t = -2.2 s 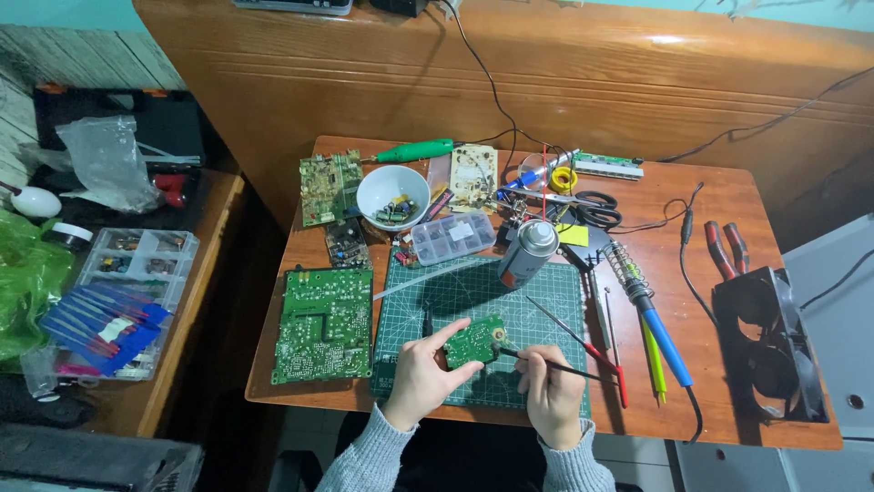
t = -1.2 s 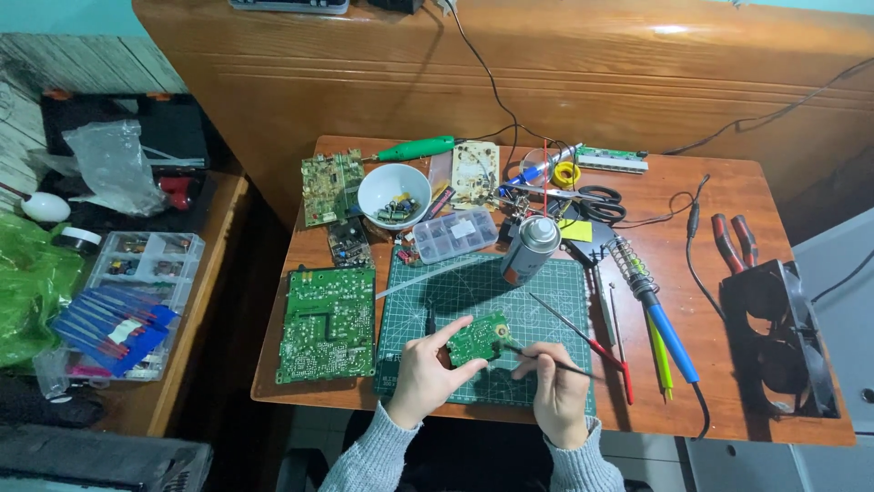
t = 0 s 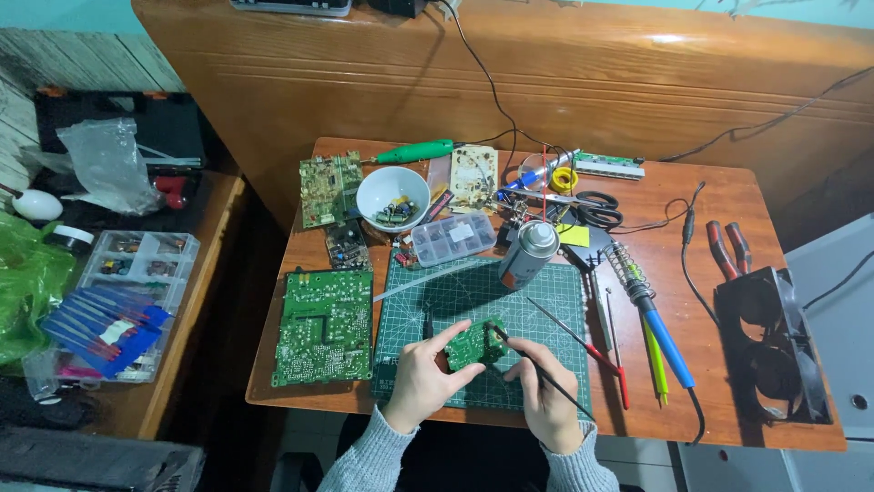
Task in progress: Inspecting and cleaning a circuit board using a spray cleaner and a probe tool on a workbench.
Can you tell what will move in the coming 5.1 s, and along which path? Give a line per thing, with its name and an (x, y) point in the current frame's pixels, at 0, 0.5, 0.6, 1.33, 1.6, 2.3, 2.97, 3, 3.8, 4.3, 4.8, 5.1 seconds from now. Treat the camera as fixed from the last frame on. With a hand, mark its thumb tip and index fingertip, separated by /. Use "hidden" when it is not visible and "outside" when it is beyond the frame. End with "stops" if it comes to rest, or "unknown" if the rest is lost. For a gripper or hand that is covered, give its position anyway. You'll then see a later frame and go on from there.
thin black brush: (542, 372) (546, 372) (545, 370) (545, 372) (546, 373) (544, 372) (543, 375) (543, 377) (544, 369) (543, 368) (545, 367) (561, 372)
right hand: (525, 359)/(511, 339) (529, 360)/(511, 349) (530, 358)/(512, 349) (535, 365)/(516, 361) (536, 367)/(515, 371) (528, 367)/(509, 373) (528, 369)/(505, 363) (526, 369)/(503, 363) (538, 366)/(515, 360) (538, 362)/(512, 367) (540, 361)/(520, 361) (545, 362)/(527, 356)

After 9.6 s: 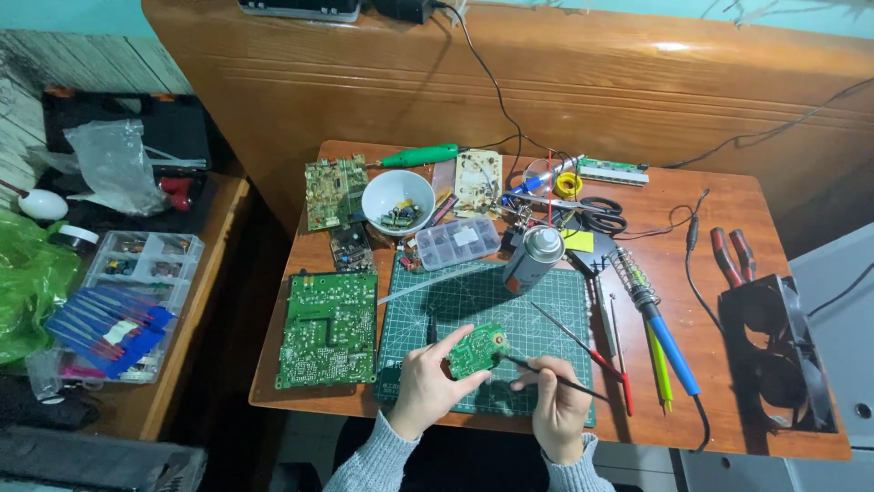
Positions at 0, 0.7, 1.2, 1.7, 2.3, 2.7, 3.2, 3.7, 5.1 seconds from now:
small green circuit board: (478, 351) (478, 349) (478, 349) (477, 350) (476, 349) (467, 338) (460, 330) stops
thin black brush: (553, 376) (544, 373) (543, 370) (556, 375) (535, 345) stops
spray can with red straw: (533, 261) (533, 261) (533, 261) (533, 261) (533, 261) (533, 261) (552, 354) (544, 407) (555, 418)
left hand: (488, 373)/(472, 324) (488, 372)/(471, 322) (489, 373)/(472, 324) (488, 373)/(473, 325) (486, 372)/(473, 331) (474, 356)/(458, 316) (466, 349)/(438, 300) (463, 345)/(439, 310) (461, 345)/(436, 311)
right hand: (548, 371)/(534, 361) (545, 371)/(530, 366) (537, 369)/(518, 363) (547, 369)/(530, 360) (549, 343)/(573, 321) (505, 269)/(564, 233) (555, 379)/(582, 306) (515, 396)/(536, 341) (526, 400)/(545, 356)

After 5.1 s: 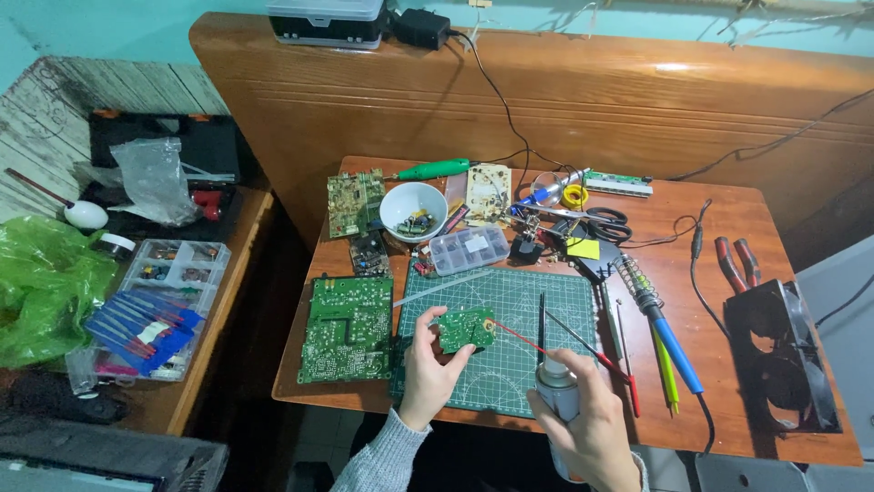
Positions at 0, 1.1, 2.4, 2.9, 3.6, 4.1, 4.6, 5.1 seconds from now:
small green circuit board: (466, 329) (466, 328) (466, 329) (465, 329) (464, 329) (468, 334) (478, 347) (485, 356)
thin black brush: (541, 338) (541, 338) (541, 338) (541, 338) (541, 338) (541, 338) (571, 335) (587, 376)
spray can with red straw: (561, 414) (563, 418) (566, 417) (570, 412) (534, 288) (524, 267) stops
left hand: (471, 345)/(447, 312) (471, 345)/(447, 312) (472, 344)/(447, 311) (470, 344)/(446, 311) (466, 345)/(441, 311) (472, 349)/(446, 316) (482, 364)/(462, 325) (491, 381)/(466, 338)
right hand: (533, 396)/(551, 353) (535, 402)/(554, 360) (536, 400)/(557, 357) (539, 401)/(564, 356) (522, 294)/(570, 260) (526, 334)/(550, 323) (563, 353)/(566, 350) (592, 371)/(567, 374)

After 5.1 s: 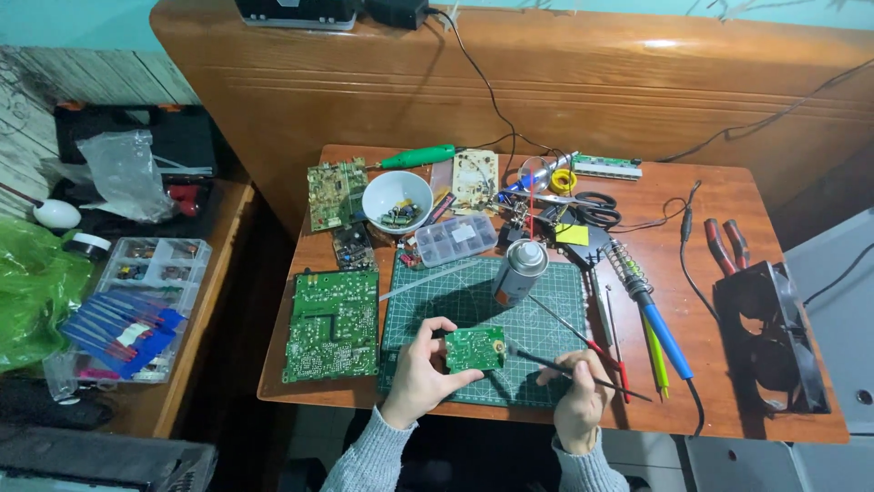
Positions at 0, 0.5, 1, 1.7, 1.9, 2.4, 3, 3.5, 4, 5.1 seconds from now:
thin black brush: (576, 373) (539, 326) (524, 315) (553, 366) (547, 373) (546, 372) (558, 361) stops
left hand: (481, 374)/(456, 331) (481, 375)/(458, 330) (480, 373)/(460, 326) (496, 367)/(466, 331) (495, 366)/(465, 330) (486, 360)/(464, 321) (491, 364)/(470, 324) (492, 368)/(473, 327) stops
right hand: (583, 360)/(558, 363) (547, 313)/(528, 306) (532, 304)/(513, 291) (543, 353)/(532, 342) (536, 362)/(521, 355) (536, 362)/(520, 357) (549, 349)/(534, 344) (545, 345)/(531, 343) (540, 344)/(526, 340) (549, 351)/(536, 339)

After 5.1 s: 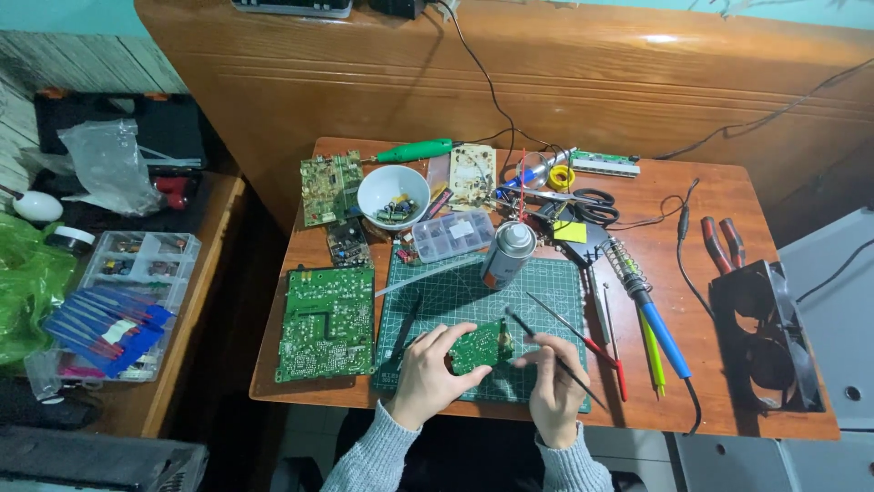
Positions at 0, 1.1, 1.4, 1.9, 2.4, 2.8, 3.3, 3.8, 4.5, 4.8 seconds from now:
thin black brush: (557, 359) (533, 358) (533, 360) (538, 356) (556, 357) (553, 359) (558, 357) (550, 355) stops
left hand: (487, 369)/(474, 326) (472, 354)/(461, 310) (472, 353)/(463, 313) (487, 374)/(471, 308) (480, 358)/(458, 312) stops
right hand: (548, 349)/(535, 336) (508, 348)/(500, 346) (510, 349)/(503, 345) (516, 347)/(507, 341) (550, 350)/(532, 339) (541, 351)/(524, 343) (554, 349)/(537, 345) (546, 349)/(527, 344) (536, 355)/(518, 345) (542, 357)/(521, 349)

